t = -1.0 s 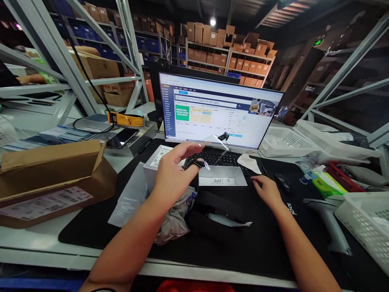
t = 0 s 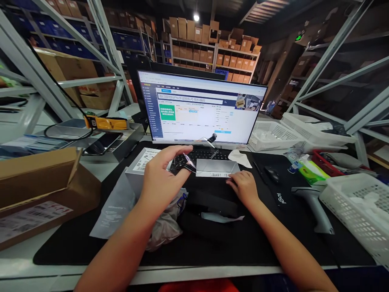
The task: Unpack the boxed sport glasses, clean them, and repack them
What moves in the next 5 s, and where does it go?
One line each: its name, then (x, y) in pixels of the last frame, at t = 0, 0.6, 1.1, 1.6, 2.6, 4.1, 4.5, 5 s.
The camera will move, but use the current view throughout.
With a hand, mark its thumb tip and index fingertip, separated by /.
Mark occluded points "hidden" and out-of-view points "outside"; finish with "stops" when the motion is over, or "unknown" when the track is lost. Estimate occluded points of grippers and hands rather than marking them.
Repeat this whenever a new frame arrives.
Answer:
clear-lens sport glasses: (198, 157) (206, 164) (218, 176) (243, 180) (281, 206) (277, 200) (269, 189) (280, 197)
small spray bottle: (296, 166) (296, 166) (296, 166) (296, 166) hidden (369, 260) (286, 259) (325, 236)
black glasses case: (211, 213) (205, 214) (209, 198) (212, 193) stops
left hand: (188, 163)/(191, 149) (194, 169)/(205, 152) (204, 178)/(217, 162) (236, 178)/(235, 163) (272, 193)/(282, 197) (273, 197)/(269, 195) (272, 203)/(268, 197) (270, 207)/(273, 200)
right hand: (227, 180)/(227, 177) (218, 241)/(210, 215) (223, 210)/(217, 206) (303, 182)/(303, 174) unknown

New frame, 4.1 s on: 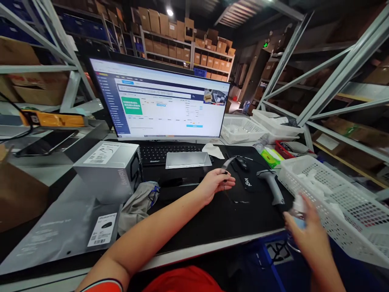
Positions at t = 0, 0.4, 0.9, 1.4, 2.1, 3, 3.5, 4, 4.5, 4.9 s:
clear-lens sport glasses: (236, 180) (230, 172) (237, 177) (227, 163) (224, 161) (224, 159) (226, 156) (194, 140) (209, 145) (208, 143)
small spray bottle: (298, 215) (238, 225) (264, 200) (255, 145) (250, 148) stops
white cleaning tissue: hidden hidden hidden hidden hidden (277, 145) (272, 134) (199, 143) (217, 153) (214, 154)
left hand: (232, 178)/(230, 177) (232, 183)/(229, 179) (230, 187)/(232, 181) (224, 172)/(224, 166) (221, 167)/(221, 163) (220, 166)/(221, 162) (216, 164)/(217, 147) (192, 150)/(190, 133) (202, 160)/(210, 139) (204, 158)/(206, 134)
right hand: (280, 214)/(291, 196) (234, 224)/(230, 206) (257, 188)/(274, 167) (253, 140)/(257, 140) (274, 141)/(279, 141) (290, 122)/(295, 121) (286, 133)/(285, 140) (184, 158)/(189, 161) (221, 132)/(222, 133) (205, 143)/(213, 139)

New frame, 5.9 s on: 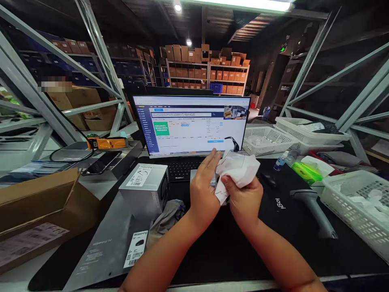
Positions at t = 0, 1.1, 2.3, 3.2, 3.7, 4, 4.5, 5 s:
clear-lens sport glasses: (228, 166) (219, 181) (224, 186) (222, 188) (223, 189) (222, 188) (223, 183) (229, 180)
white cleaning tissue: (235, 171) (269, 165) (237, 189) (238, 197) (235, 193) (235, 191) (233, 193) (248, 182)
left hand: (224, 176)/(222, 152) (209, 178)/(223, 155) (226, 185)/(228, 177) (215, 180)/(221, 172) (221, 183)/(228, 177) (220, 183)/(226, 180) (211, 179)/(222, 176) (218, 172)/(228, 152)
right hand: (225, 172)/(231, 168) (267, 155)/(274, 156) (233, 196)/(248, 201) (240, 210)/(250, 213) (229, 201)/(238, 208) (227, 197)/(234, 201) (229, 201)/(236, 207) (240, 188)/(244, 191)

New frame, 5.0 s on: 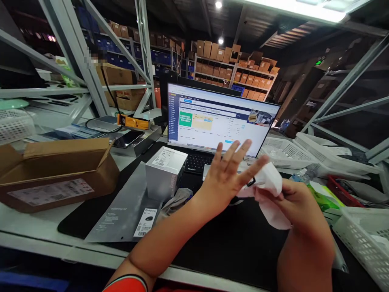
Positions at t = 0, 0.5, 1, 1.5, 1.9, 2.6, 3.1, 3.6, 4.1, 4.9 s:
clear-lens sport glasses: (250, 182) (250, 168) (265, 176) (258, 164) (259, 165) (260, 171) (258, 170) (259, 184) (258, 200) (258, 201)
white cleaning tissue: (268, 188) (259, 180) (285, 190) (261, 180) (261, 180) (276, 177) (273, 173) (359, 175) (272, 197) (266, 210)
left hand: (242, 172)/(260, 154) (237, 180)/(244, 169) (245, 194)/(262, 188) (249, 177)/(253, 176) (244, 174)/(246, 176) (254, 180)/(256, 181) (253, 178)/(251, 180) (245, 182)/(245, 183) (246, 198)/(246, 199) (249, 202)/(247, 203)
right hand: (259, 192)/(262, 196) (250, 175)/(259, 193) (282, 170)/(281, 168) (255, 174)/(258, 171) (247, 176)/(246, 170) (280, 164)/(273, 163) (269, 167)/(267, 165) (338, 173)/(336, 172) (270, 207)/(277, 211) (256, 201)/(262, 207)

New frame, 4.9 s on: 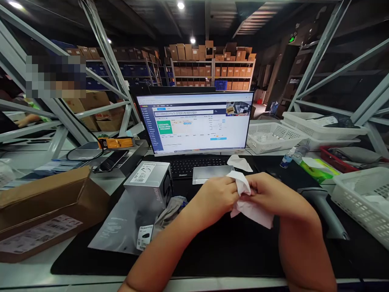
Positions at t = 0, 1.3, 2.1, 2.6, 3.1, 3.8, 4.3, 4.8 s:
clear-lens sport glasses: (242, 193) (237, 178) (226, 162) (234, 166) (235, 164) (229, 166) (235, 162) (239, 162)
white cleaning tissue: (249, 201) (288, 154) (227, 160) (232, 160) (228, 160) (229, 163) (243, 160) (249, 156)
left hand: (235, 196)/(233, 198) (224, 179)/(221, 180) (232, 176)/(221, 172) (236, 176)/(226, 175) (237, 178)/(225, 179) (234, 176)/(220, 176) stops
right hand: (238, 194)/(246, 199) (286, 147)/(316, 129) (234, 173)/(223, 167) (234, 166)/(236, 163) (233, 164)/(233, 158) (234, 170)/(232, 168) (247, 170)/(245, 165) (252, 162)/(251, 156)

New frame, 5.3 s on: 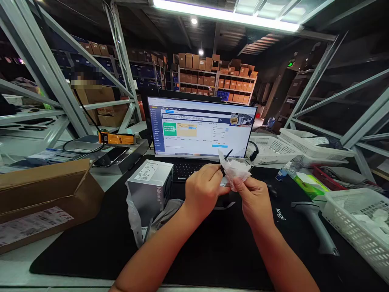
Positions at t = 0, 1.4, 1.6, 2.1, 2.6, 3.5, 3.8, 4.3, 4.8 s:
clear-lens sport glasses: (236, 166) (220, 162) (219, 163) (218, 162) (226, 164) (246, 175) (233, 168) (236, 164) (228, 186)
white cleaning tissue: (235, 170) (219, 170) (228, 164) (221, 170) (232, 167) (255, 168) (233, 175) (253, 175) (229, 187)
left hand: (232, 177)/(223, 177) (219, 168)/(217, 172) (223, 171)/(219, 172) (218, 167)/(216, 169) (216, 173)/(217, 161) (229, 187)/(242, 178) (221, 183)/(227, 169) (212, 178)/(223, 156) (219, 184)/(229, 180)
right hand: (234, 177)/(232, 190) (217, 190)/(213, 174) (228, 182)/(222, 166) (228, 187)/(214, 173) (234, 171)/(229, 158) (256, 159)/(256, 165) (224, 178)/(225, 182) (247, 178)/(250, 181) (224, 189)/(229, 195)

